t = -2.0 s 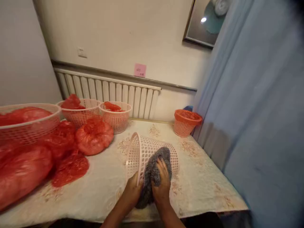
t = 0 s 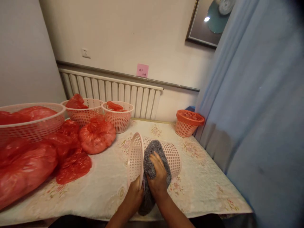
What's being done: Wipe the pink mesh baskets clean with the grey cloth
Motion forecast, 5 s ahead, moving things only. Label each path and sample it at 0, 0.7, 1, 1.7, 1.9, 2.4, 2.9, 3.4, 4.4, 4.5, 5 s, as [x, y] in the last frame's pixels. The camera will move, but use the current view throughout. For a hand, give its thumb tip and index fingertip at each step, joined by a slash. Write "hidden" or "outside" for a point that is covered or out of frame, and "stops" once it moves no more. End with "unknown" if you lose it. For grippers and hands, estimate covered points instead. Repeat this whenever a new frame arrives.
grey cloth: [154, 171] [155, 167] [168, 163] [156, 171] [154, 170] [154, 170] [173, 166] [156, 172] [159, 167] [166, 165] [164, 173]
left hand: [148, 179]/[152, 172] [150, 173]/[154, 165] [150, 174]/[151, 168] [148, 179]/[152, 169] [146, 178]/[150, 171] [144, 183]/[150, 165] [149, 174]/[151, 168] [148, 176]/[151, 167] [149, 172]/[151, 166] stops
right hand: [149, 169]/[149, 157] [154, 158]/[151, 146] [172, 152]/[171, 144] [149, 176]/[149, 164] [148, 166]/[147, 155] [151, 163]/[148, 151] [177, 156]/[176, 149] [153, 175]/[154, 163] [162, 155]/[159, 146] [170, 154]/[167, 146] [163, 171]/[164, 160]

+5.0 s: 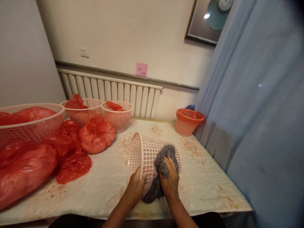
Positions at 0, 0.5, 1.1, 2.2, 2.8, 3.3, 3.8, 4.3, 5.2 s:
grey cloth: [163, 172] [152, 166] [153, 167] [154, 170] [154, 170] [154, 171] [154, 171] [154, 172] [164, 165]
left hand: [147, 172]/[150, 166] [146, 178]/[148, 171] [147, 171]/[150, 161] [147, 177]/[150, 167] [147, 178]/[150, 169] [147, 178]/[150, 169] [146, 179]/[149, 169] [146, 179]/[149, 170] [147, 177]/[150, 169]
right hand: [163, 171]/[163, 159] [148, 157]/[146, 145] [151, 160]/[149, 148] [151, 165]/[149, 154] [151, 167]/[149, 155] [150, 167]/[149, 155] [151, 168]/[149, 156] [150, 168]/[149, 157] [167, 156]/[165, 147]

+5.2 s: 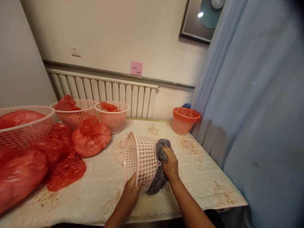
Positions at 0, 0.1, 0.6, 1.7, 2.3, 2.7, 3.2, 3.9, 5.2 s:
grey cloth: [161, 166] [166, 164] [162, 173] [150, 169] [171, 164] [156, 172] [149, 166] [160, 162] [149, 166]
left hand: [143, 179]/[146, 172] [144, 179]/[147, 172] [143, 177]/[146, 170] [144, 174]/[146, 164] [144, 174]/[146, 167] [142, 174]/[145, 167] [140, 187]/[144, 179] [143, 174]/[145, 167] [140, 181]/[143, 167]
right hand: [164, 157]/[162, 148] [170, 155]/[169, 147] [164, 171]/[168, 160] [148, 160]/[144, 147] [176, 153]/[177, 148] [152, 172]/[153, 159] [143, 158]/[141, 145] [164, 150]/[163, 142] [143, 163]/[141, 150]

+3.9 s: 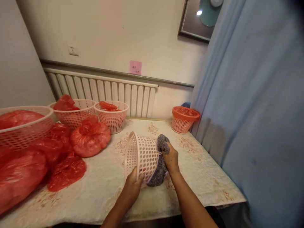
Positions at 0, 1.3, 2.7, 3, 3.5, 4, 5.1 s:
grey cloth: [161, 161] [150, 165] [147, 165] [149, 165] [162, 162] [158, 169] [162, 162]
left hand: [144, 172]/[146, 166] [141, 180]/[144, 166] [138, 181]/[142, 171] [138, 182]/[143, 167] [142, 170]/[144, 163] [141, 172]/[144, 164] [142, 172]/[144, 165]
right hand: [164, 149]/[163, 141] [143, 162]/[141, 149] [140, 160]/[139, 149] [142, 158]/[139, 145] [166, 151]/[165, 143] [154, 172]/[156, 159] [163, 151]/[162, 142]

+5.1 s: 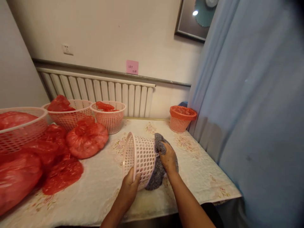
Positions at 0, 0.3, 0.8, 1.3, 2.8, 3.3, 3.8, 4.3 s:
pink mesh basket: [146, 159] [146, 159] [147, 161] [147, 162] [145, 160] [141, 153] [142, 156] [141, 157]
grey cloth: [160, 162] [168, 163] [149, 171] [147, 168] [164, 167] [150, 168] [140, 162] [140, 164]
left hand: [141, 172]/[142, 166] [140, 172]/[143, 168] [140, 179]/[143, 169] [137, 185]/[144, 164] [139, 178]/[142, 170] [137, 175]/[141, 166] [135, 177]/[140, 175] [132, 182]/[135, 183]
right hand: [161, 150]/[159, 142] [173, 155]/[174, 147] [143, 172]/[143, 159] [142, 163]/[140, 150] [169, 160]/[173, 151] [150, 171]/[152, 161] [139, 154]/[137, 142] [138, 156]/[136, 144]

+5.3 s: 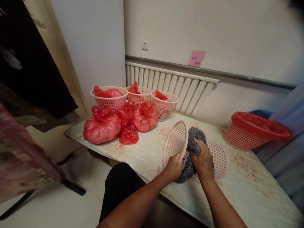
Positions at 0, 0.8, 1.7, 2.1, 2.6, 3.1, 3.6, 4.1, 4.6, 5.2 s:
pink mesh basket: [194, 154] [196, 151] [198, 154] [200, 153] [196, 153] [198, 156] [201, 154] [198, 153] [198, 156] [200, 155]
grey cloth: [194, 155] [217, 167] [199, 161] [202, 163] [213, 171] [198, 159] [199, 163] [217, 174] [200, 161] [203, 165]
left hand: [183, 161]/[188, 160] [187, 159]/[189, 156] [184, 167]/[190, 161] [190, 159]/[192, 156] [187, 160]/[188, 158] [183, 169]/[186, 161] [191, 158]/[194, 153] [189, 160]/[190, 157] [185, 171]/[190, 165] [192, 163]/[194, 158]
right hand: [193, 149]/[194, 139] [225, 162]/[228, 156] [194, 154]/[195, 141] [205, 154]/[206, 142] [215, 167]/[222, 158] [193, 148]/[194, 136] [199, 153]/[200, 140] [223, 170]/[230, 163] [194, 154]/[195, 141] [205, 157]/[207, 145]

